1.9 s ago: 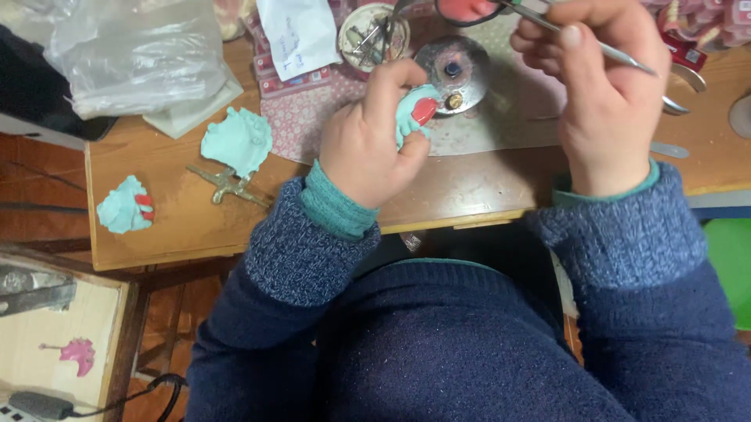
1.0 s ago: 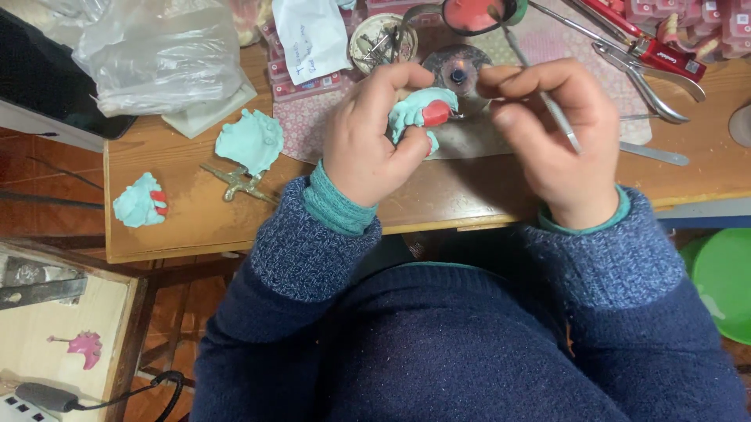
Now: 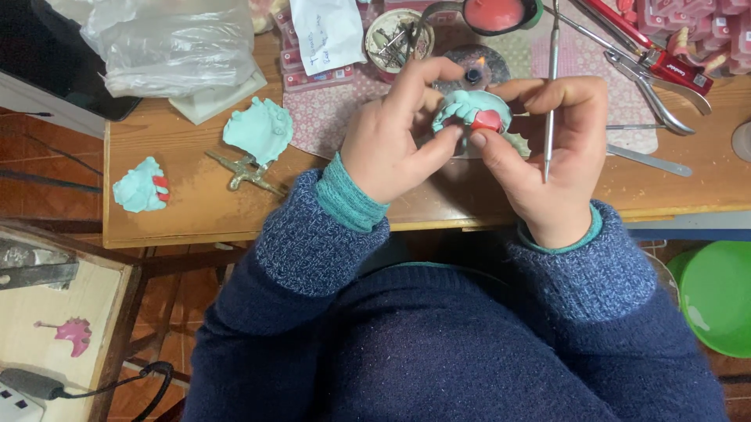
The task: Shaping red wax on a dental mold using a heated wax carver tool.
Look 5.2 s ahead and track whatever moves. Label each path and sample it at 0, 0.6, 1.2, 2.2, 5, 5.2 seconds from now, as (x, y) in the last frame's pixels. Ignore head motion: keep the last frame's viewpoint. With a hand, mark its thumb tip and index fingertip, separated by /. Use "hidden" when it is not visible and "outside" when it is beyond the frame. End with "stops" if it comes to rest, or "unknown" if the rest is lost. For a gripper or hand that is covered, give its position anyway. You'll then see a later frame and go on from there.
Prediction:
light turquoise dental arch mold: (469, 109) (463, 114) (429, 100) stops
metal wax carver: (552, 88) (546, 107) (551, 98) (540, 100) stops
curved denture base with red wax blocks: (486, 121) (466, 121) (425, 116) stops
left hand: (455, 129)/(451, 70) (467, 137)/(455, 64) (436, 113)/(436, 64) (431, 116)/(431, 69) (431, 117)/(432, 76) (432, 117)/(433, 76)
right hand: (477, 135)/(537, 106) (484, 147)/(533, 126) (553, 97)/(541, 72) (553, 89)/(528, 80) (550, 92)/(526, 90) (549, 92)/(526, 89)

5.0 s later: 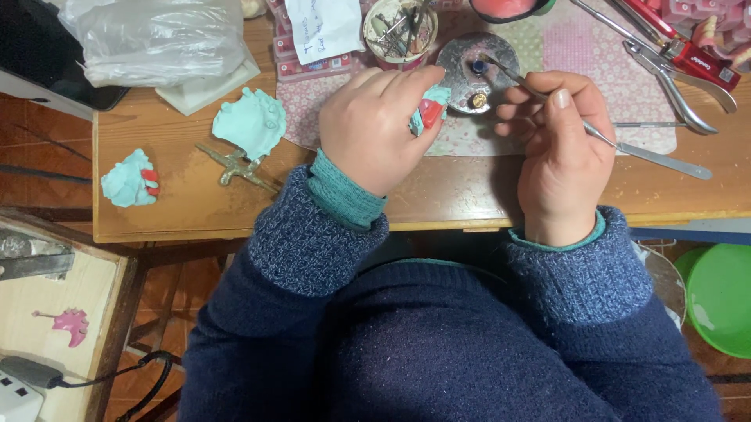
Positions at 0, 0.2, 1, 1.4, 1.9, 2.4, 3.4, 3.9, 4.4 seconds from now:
light turquoise dental arch mold: (431, 104) (430, 104) (439, 100) (438, 101) (438, 100) (441, 102) stops
metal wax carver: (549, 102) (550, 103) (516, 144) (512, 145) (506, 156) (507, 158) (518, 147) (515, 153) (610, 27)
right hand: (562, 91)/(537, 88) (562, 91)/(537, 87) (537, 150)/(503, 141) (532, 151)/(501, 143) (524, 156)/(496, 147) (522, 156)/(497, 143) (527, 153)/(500, 142) (523, 149)/(497, 139) (634, 22)/(608, 34)

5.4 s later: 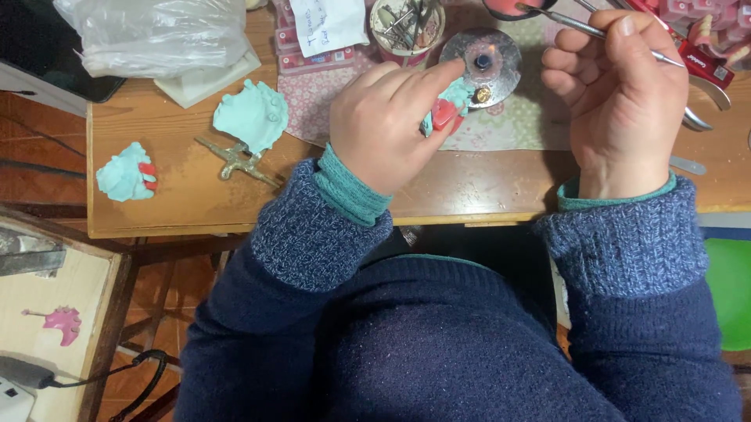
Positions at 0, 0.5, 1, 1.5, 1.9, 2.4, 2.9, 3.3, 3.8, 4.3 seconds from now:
metal wax carver: (601, 34) (601, 34) (546, 122) (542, 128) (543, 133) (530, 145) (528, 149) (523, 146) (515, 162) (519, 163)
right hand: (631, 27)/(603, 38) (631, 27)/(603, 39) (566, 106)/(548, 118) (551, 121)/(535, 125) (548, 125)/(534, 129) (547, 150)/(532, 143) (543, 163)/(531, 147) (534, 159)/(525, 149) (529, 163)/(525, 147) (530, 170)/(523, 154)

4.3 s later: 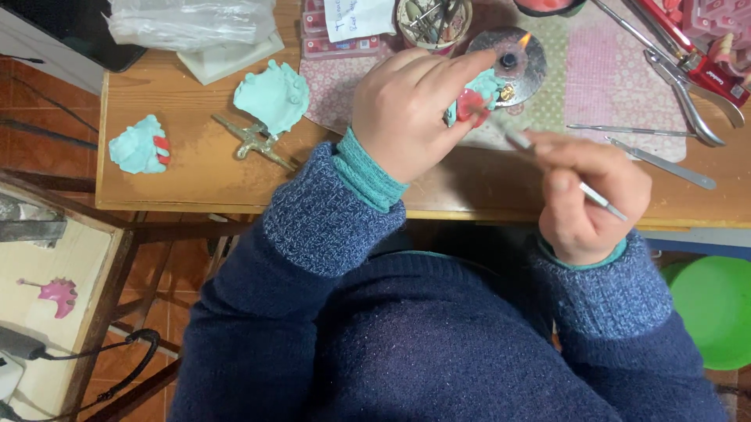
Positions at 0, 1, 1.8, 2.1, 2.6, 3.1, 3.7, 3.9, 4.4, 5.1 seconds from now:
light turquoise dental arch mold: (480, 90) (464, 83) (471, 139) (459, 151) (438, 136) (412, 120) (404, 134) stops
metal wax carver: (547, 161) (686, 64) (576, 106) (555, 109) (600, 107) (604, 104) (626, 107) (596, 87) (593, 92) (595, 95)
curved denture base with red wax blocks: (471, 105) (470, 97) (484, 134) (470, 144) (494, 140) (498, 133) (492, 86) (485, 77) (480, 79) (477, 75)
left hand: (475, 113)/(491, 52) (484, 91)/(477, 43) (486, 192)/(482, 85) (477, 201)/(469, 108) (448, 182)/(437, 104) (441, 155)/(428, 92) (493, 86)/(477, 91) (494, 78)/(479, 81) (480, 66)/(473, 73) (478, 65)/(464, 76)
right hand: (559, 168)/(550, 152) (684, 63)/(672, 40) (506, 127)/(549, 128) (491, 134)/(532, 139) (514, 132)/(564, 139) (518, 126)/(568, 135) (609, 97)/(609, 61) (597, 83)/(582, 61) (606, 85)/(582, 75) (609, 89)/(581, 88)

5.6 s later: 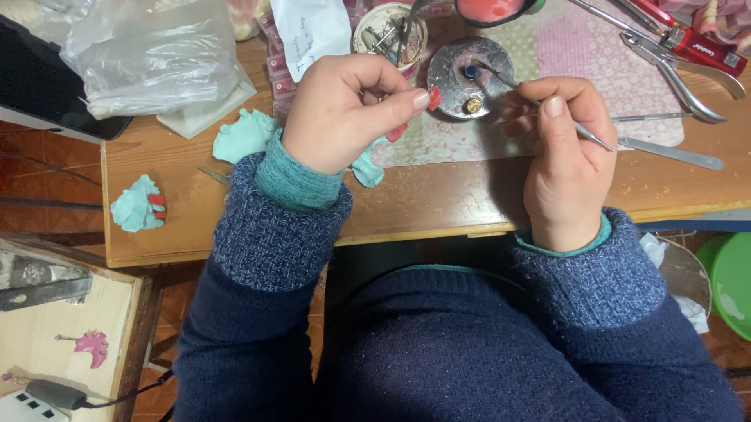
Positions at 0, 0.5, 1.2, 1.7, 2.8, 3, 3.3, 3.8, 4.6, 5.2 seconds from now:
metal wax carver: (542, 105) (540, 107) (539, 107) (538, 120) (513, 144) (511, 138) (511, 139) (508, 148) (505, 155) (505, 144)
right hand: (554, 99)/(530, 99) (550, 100)/(528, 101) (547, 101)/(526, 102) (541, 115)/(516, 105) (520, 144)/(493, 135) (520, 141)/(493, 129) (520, 141)/(493, 129) (519, 145)/(494, 131) (514, 151)/(493, 136) (516, 144)/(494, 124)

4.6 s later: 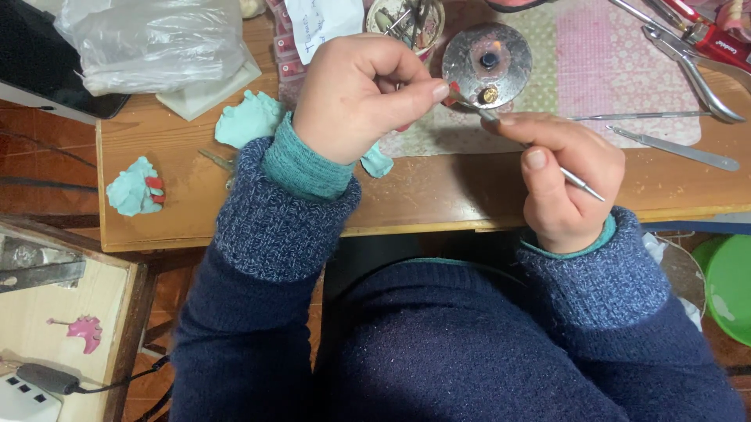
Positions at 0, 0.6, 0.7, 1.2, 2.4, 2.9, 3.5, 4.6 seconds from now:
metal wax carver: (527, 147) (527, 135) (534, 138) (526, 144) (622, 2) (580, 67) (584, 72) (577, 77)
curved denture base with red wax blocks: (446, 96) (451, 102) (451, 101) (445, 96) (440, 61) (445, 56) (441, 55) (440, 60)
left hand: (440, 88)/(432, 96) (442, 89)/(431, 98) (442, 86)/(430, 96) (441, 84)/(432, 93) (437, 59)/(433, 65) (432, 68)/(441, 56) (426, 80)/(434, 65) (428, 84)/(438, 68)
right hand: (537, 143)/(514, 127) (540, 135)/(516, 113) (544, 139)/(520, 115) (534, 144)/(513, 122) outside (592, 56)/(572, 54) stops

